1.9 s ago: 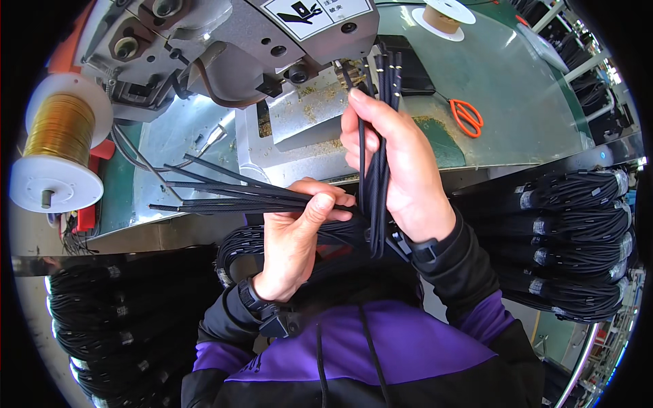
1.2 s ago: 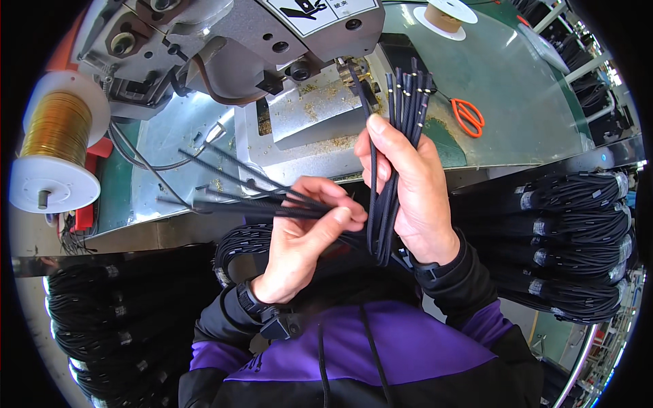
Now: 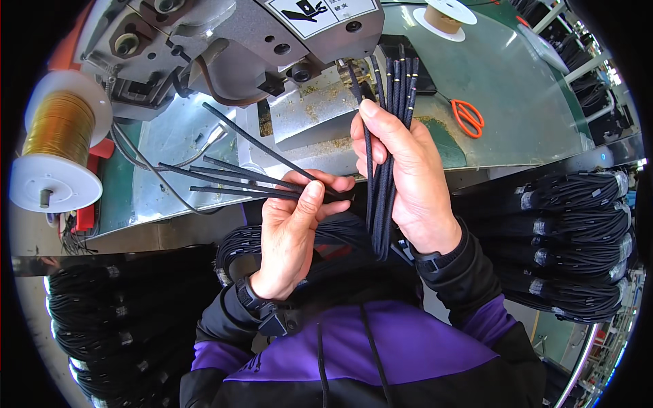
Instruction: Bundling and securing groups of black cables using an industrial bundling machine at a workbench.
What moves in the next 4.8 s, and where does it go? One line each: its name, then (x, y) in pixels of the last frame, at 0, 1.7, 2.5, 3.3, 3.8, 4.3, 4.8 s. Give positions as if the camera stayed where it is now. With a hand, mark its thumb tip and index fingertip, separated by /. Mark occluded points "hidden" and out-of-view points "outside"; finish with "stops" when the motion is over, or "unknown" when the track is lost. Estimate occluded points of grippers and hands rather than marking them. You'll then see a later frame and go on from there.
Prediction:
bunch of black cables with brass bands: (387, 163) (374, 156) (372, 166) (378, 172) (379, 165) (384, 170) (369, 159)
small bunch of black cables: (270, 187) (272, 186) (258, 178) (281, 181) (260, 173) (279, 229) (274, 176)
left hand: (315, 187)/(323, 181) (312, 183)/(330, 178) (297, 184)/(309, 169) (345, 186)/(345, 184) (317, 177)/(321, 171) (355, 219)/(355, 212) (317, 187)/(327, 174)
right hand: (368, 103)/(356, 135) (353, 87)/(348, 118) (360, 95)/(347, 127) (351, 131)/(339, 148) (369, 99)/(359, 123) (361, 124)/(345, 139) (357, 79)/(344, 100)

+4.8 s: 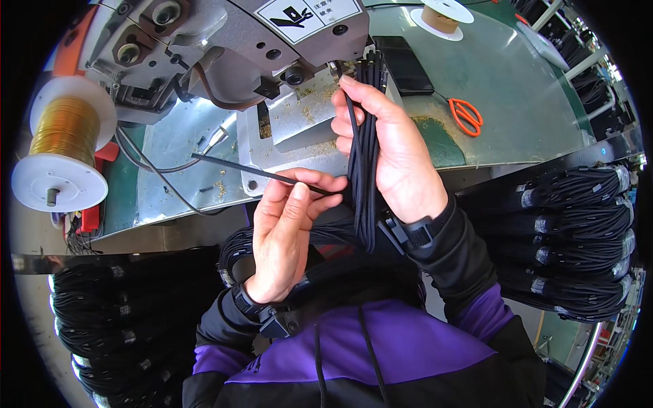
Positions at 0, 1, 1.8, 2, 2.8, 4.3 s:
bunch of black cables with brass bands: (364, 158) (368, 155) (392, 252) (396, 257) (403, 272) hidden
thick bundle of black cables: hidden hidden (374, 287) (374, 287) (451, 282) (234, 265)
left hand: (313, 186)/(322, 173) (282, 206)/(279, 185) (366, 275)/(368, 248) (369, 286)/(379, 265) (385, 278)/(402, 253) (198, 247)/(204, 235)
right hand: (351, 79)/(338, 100) (351, 86)/(345, 107) (422, 267)/(398, 280) (420, 265)/(392, 276) (502, 295)/(468, 248) (299, 338)/(294, 324)

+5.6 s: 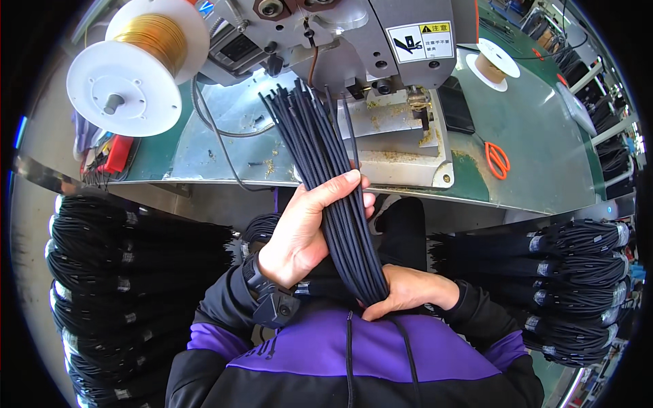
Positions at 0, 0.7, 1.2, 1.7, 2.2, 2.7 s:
thick bundle of black cables: (335, 194) (343, 177) (335, 179) (360, 178) (345, 174) (348, 180)
left hand: (350, 174)/(358, 166) (369, 170)/(377, 167) (353, 160)/(365, 158) (398, 177)/(404, 177) (377, 169)/(382, 169) (385, 177)/(388, 173)
right hand: (367, 322)/(369, 303) (423, 118)/(420, 159) (420, 104)/(430, 139) (418, 131)/(401, 153) (425, 108)/(411, 133) (431, 118)/(418, 138)

